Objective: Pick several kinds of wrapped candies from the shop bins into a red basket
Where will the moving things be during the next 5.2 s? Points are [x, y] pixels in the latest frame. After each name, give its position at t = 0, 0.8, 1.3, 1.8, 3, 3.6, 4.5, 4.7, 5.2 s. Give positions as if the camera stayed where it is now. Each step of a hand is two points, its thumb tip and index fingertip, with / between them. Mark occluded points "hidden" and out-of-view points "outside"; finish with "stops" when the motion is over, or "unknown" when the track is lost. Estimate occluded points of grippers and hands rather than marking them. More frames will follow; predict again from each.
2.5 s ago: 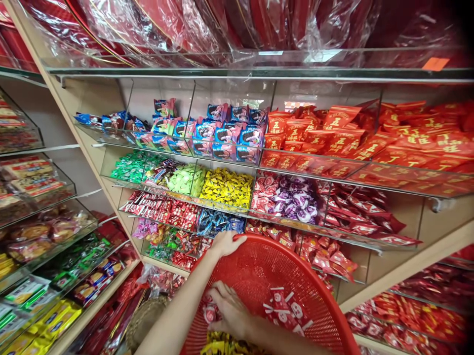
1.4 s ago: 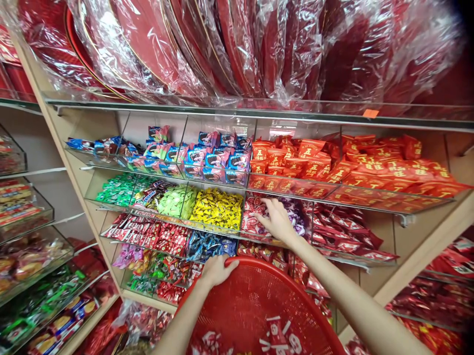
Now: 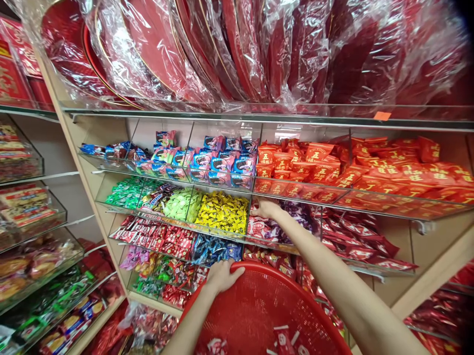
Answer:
red plastic basket: [261, 316] [259, 320] [260, 323] outside outside outside [261, 325] stops
handful of red-and-white candies: [255, 206] [254, 207] [258, 204] [273, 238] [225, 352] outside hidden hidden hidden
right hand: [251, 213]/[252, 201] [249, 214]/[251, 204] [253, 209]/[255, 201] [265, 245]/[264, 225] outside/[223, 336] [227, 348]/[222, 344] [266, 238]/[260, 234] [270, 220]/[266, 213] [259, 220]/[263, 210]

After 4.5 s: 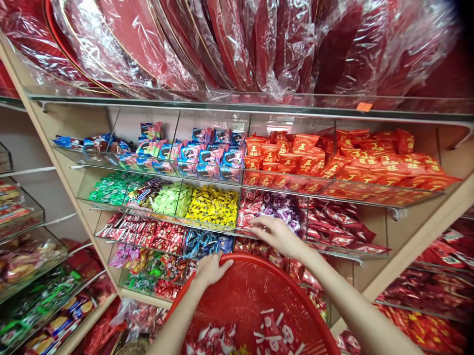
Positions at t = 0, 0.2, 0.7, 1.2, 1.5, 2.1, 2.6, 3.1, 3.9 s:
red plastic basket: [250, 312] [251, 310] [250, 309] [250, 311] [251, 311] [249, 312] [256, 333] [255, 342] [249, 320]
handful of red-and-white candies: hidden hidden [253, 208] [252, 206] [252, 207] [251, 207] [255, 219] [225, 330] hidden
right hand: [254, 230]/[249, 227] [259, 212]/[255, 206] [249, 213]/[253, 203] [248, 212]/[250, 201] [248, 212]/[251, 203] [248, 211]/[246, 202] [253, 226]/[249, 210] [224, 334]/[217, 313] [233, 300]/[220, 282]

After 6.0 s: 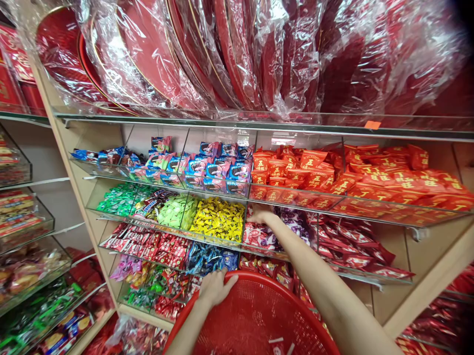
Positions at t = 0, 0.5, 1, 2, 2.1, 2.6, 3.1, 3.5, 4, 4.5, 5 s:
red plastic basket: [253, 320] [253, 319] [253, 319] [254, 326] [254, 326] outside outside stops
handful of red-and-white candies: hidden [251, 213] [254, 208] [255, 212] [255, 211] [267, 232] [264, 263] [231, 349] [210, 352] hidden hidden

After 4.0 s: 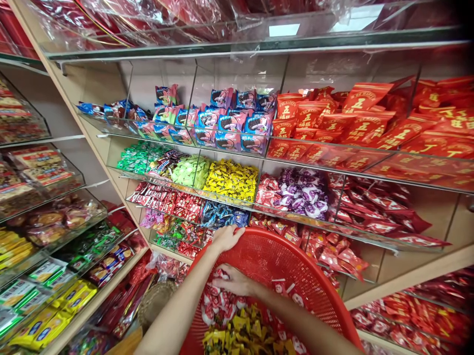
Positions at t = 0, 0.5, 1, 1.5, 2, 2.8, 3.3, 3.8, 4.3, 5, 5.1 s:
red plastic basket: [267, 300] [265, 301] [265, 301] [263, 301] [261, 285] [258, 280] [260, 290] [259, 289] [259, 301] [259, 291] [259, 286]
handful of purple candies: hidden hidden hidden hidden hidden hidden [306, 194] [314, 194] [244, 267] [240, 276] [240, 276]
right hand: [215, 284]/[215, 276] [223, 268]/[224, 275] [228, 261]/[222, 263] [218, 298]/[207, 296] [215, 276]/[213, 275] [294, 205]/[288, 197] [300, 205]/[297, 197] [307, 200]/[305, 192] [240, 275]/[240, 265] [233, 274]/[229, 258] [241, 255]/[233, 248]

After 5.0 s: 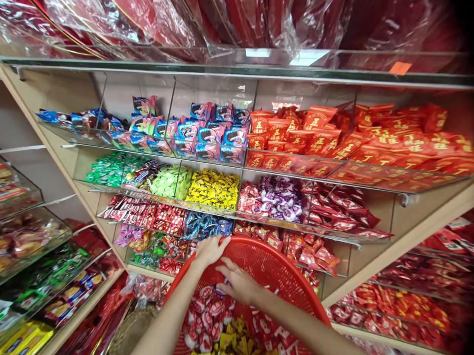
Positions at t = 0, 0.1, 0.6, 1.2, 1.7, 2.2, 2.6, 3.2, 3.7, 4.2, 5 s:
red plastic basket: [246, 302] [245, 297] [245, 292] [248, 294] [250, 305] [248, 298] [246, 294] [244, 284] stops
handful of purple candies: hidden hidden [269, 204] [271, 203] [241, 253] [222, 283] [222, 279] stops
right hand: [218, 288]/[214, 271] [226, 266]/[217, 260] [268, 211]/[263, 202] [270, 208]/[268, 200] [245, 266]/[240, 254] [222, 290]/[219, 276] [241, 252]/[238, 249] [259, 183]/[258, 179] [267, 186]/[261, 181] [262, 193]/[263, 183] [264, 193]/[260, 188]

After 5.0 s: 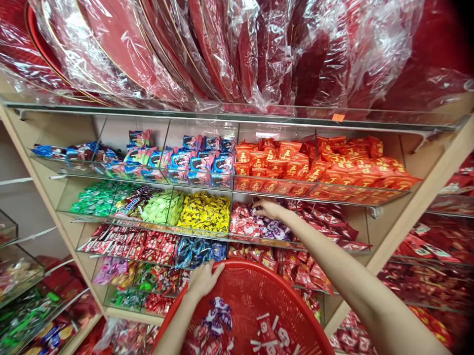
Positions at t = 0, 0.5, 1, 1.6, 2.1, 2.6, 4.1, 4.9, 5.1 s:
red plastic basket: [241, 316] [243, 318] [241, 317] [242, 319] [242, 320] [243, 323] [245, 333] [246, 338] [248, 340]
handful of purple candies: [256, 208] [258, 207] [254, 210] [254, 209] [254, 210] [257, 209] [261, 209] [209, 305] [210, 306]
right hand: [255, 214]/[251, 209] [257, 213]/[254, 207] [254, 215]/[252, 208] [255, 215]/[252, 202] [255, 215]/[248, 200] [255, 216]/[251, 206] [258, 215]/[254, 207] [207, 321]/[204, 308] [209, 323]/[205, 307]

